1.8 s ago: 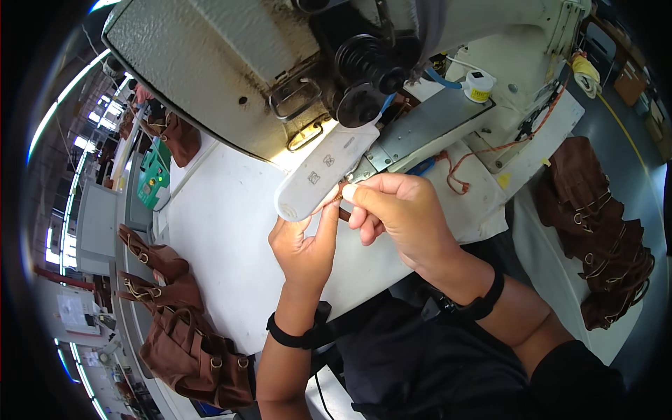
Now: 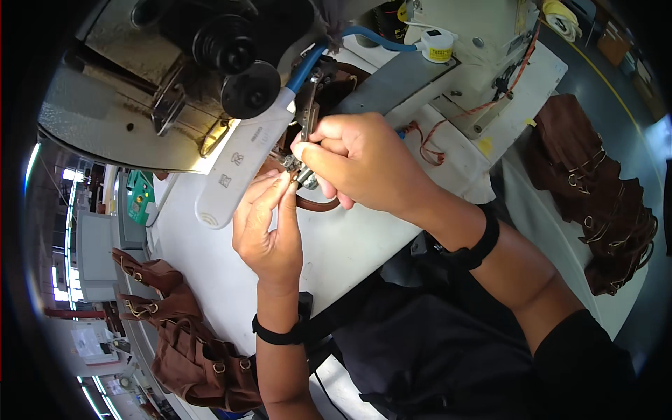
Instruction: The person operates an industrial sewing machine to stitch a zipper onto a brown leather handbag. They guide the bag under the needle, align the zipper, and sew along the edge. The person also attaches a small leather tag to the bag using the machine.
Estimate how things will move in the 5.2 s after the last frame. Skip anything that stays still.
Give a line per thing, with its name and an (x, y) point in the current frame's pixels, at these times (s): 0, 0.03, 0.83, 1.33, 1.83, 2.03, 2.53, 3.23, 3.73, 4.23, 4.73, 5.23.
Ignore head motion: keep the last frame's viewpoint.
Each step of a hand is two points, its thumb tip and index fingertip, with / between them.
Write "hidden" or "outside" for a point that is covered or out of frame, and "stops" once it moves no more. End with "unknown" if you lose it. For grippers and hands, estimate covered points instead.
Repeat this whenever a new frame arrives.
brown leather handbag: (275, 166) (275, 166) (278, 180) (227, 192) (216, 208) (219, 224) (246, 276) (325, 284) (328, 289) (328, 288) (320, 284) (321, 284)
left hand: (293, 187)/(288, 176) (293, 186)/(289, 176) (306, 213)/(272, 160) (271, 212)/(281, 176) (269, 244)/(259, 194) (200, 271)/(188, 233) (146, 215)/(146, 206) (275, 177)/(293, 181) (278, 177)/(290, 176) (280, 172)/(289, 172) (281, 168)/(294, 175) (282, 173)/(301, 178)
right hand: (299, 149)/(307, 168) (299, 148)/(307, 167) (304, 147)/(316, 170) (308, 146)/(308, 161) (318, 158)/(313, 157) (358, 190)/(336, 173) (338, 170)/(310, 202) (313, 196)/(316, 216) (315, 194)/(311, 199) (312, 189)/(312, 196) (320, 196)/(316, 211) (311, 187)/(308, 198)

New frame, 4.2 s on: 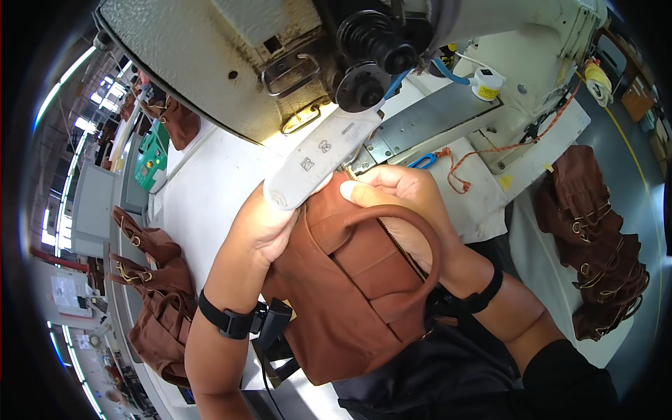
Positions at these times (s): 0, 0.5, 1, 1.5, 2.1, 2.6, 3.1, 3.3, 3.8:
brown leather handbag: (344, 289) (336, 283) (337, 283) (336, 284) (338, 284) (331, 278) (327, 263) stops
blue thread snips: (420, 164) (420, 164) (420, 164) (420, 164) (420, 164) (420, 164) (420, 164) (399, 179) (461, 156)
left hand: (317, 168)/(325, 170) (319, 165)/(328, 174) (318, 169)/(332, 178) (319, 168)/(330, 177) (321, 167)/(325, 170) (317, 160)/(323, 149) (319, 145)/(330, 135) (316, 138)/(328, 129) (290, 163)/(287, 148)
right hand: (350, 191)/(347, 197) (356, 198)/(347, 213) (349, 188)/(342, 199) (358, 203)/(352, 209) (358, 211)/(349, 213) (353, 202)/(343, 196) (398, 195)/(389, 179) (412, 180)/(402, 165) (459, 173)/(466, 162)

